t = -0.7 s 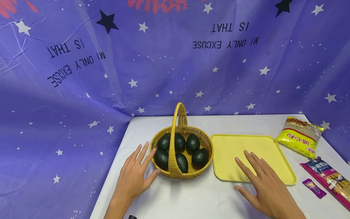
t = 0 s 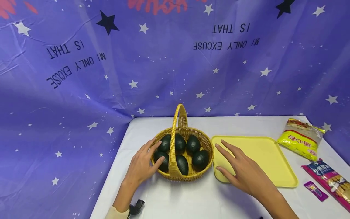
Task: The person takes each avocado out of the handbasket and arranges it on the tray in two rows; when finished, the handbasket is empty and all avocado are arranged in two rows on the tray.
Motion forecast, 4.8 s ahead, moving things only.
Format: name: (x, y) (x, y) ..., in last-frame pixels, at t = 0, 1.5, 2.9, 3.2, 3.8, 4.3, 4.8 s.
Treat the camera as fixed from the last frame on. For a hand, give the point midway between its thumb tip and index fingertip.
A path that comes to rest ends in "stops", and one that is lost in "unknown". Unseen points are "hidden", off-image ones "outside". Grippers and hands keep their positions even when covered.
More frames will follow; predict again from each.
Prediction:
dark green avocado: (201, 159) (201, 159) (196, 162) (195, 162) (193, 163) (197, 160) (199, 156)
right hand: (217, 158) (193, 157) (193, 164) (192, 164) (189, 167) (191, 163) (193, 158)

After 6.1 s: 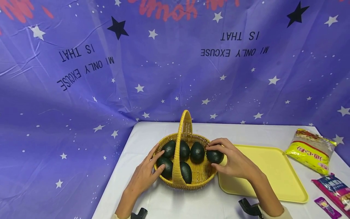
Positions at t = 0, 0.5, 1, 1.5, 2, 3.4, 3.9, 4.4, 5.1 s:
dark green avocado: (215, 156) (221, 154) (226, 152) (230, 152) (238, 154) (261, 154) (268, 158) (273, 159) (272, 157)
right hand: (210, 158) (215, 156) (221, 155) (225, 155) (232, 156) (254, 156) (261, 159) (266, 160) (266, 159)

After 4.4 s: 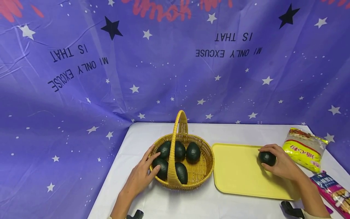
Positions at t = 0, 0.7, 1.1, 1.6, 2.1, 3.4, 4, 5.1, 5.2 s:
right hand: (261, 159) (261, 158) (260, 157) (263, 158) (266, 158) (261, 152) (248, 147) (236, 146) (235, 146)

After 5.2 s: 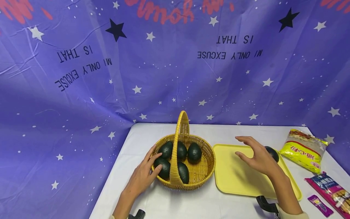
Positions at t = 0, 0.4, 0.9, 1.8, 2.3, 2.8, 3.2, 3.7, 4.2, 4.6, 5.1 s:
right hand: (236, 146) (232, 145) (226, 145) (212, 146) (203, 145) (197, 147) (193, 149) (191, 151) (190, 152) (189, 153) (189, 155)

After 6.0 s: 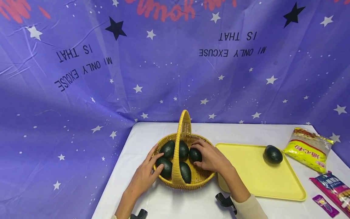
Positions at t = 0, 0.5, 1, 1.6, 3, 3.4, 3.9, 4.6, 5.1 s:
dark green avocado: (196, 155) (196, 155) (196, 155) (198, 151) (210, 143) (215, 142) (223, 139) (226, 140) (225, 142)
right hand: (192, 156) (191, 156) (191, 156) (193, 153) (205, 146) (211, 144) (219, 141) (222, 141) (222, 143)

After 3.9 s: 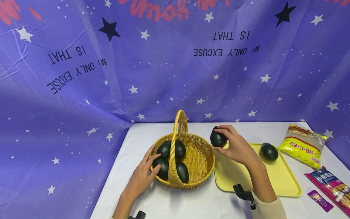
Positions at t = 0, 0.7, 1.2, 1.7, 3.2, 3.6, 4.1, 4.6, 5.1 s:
dark green avocado: (219, 138) (222, 139) (222, 141) (221, 143) (221, 148) stops
right hand: (215, 140) (218, 140) (218, 142) (217, 144) (217, 150) stops

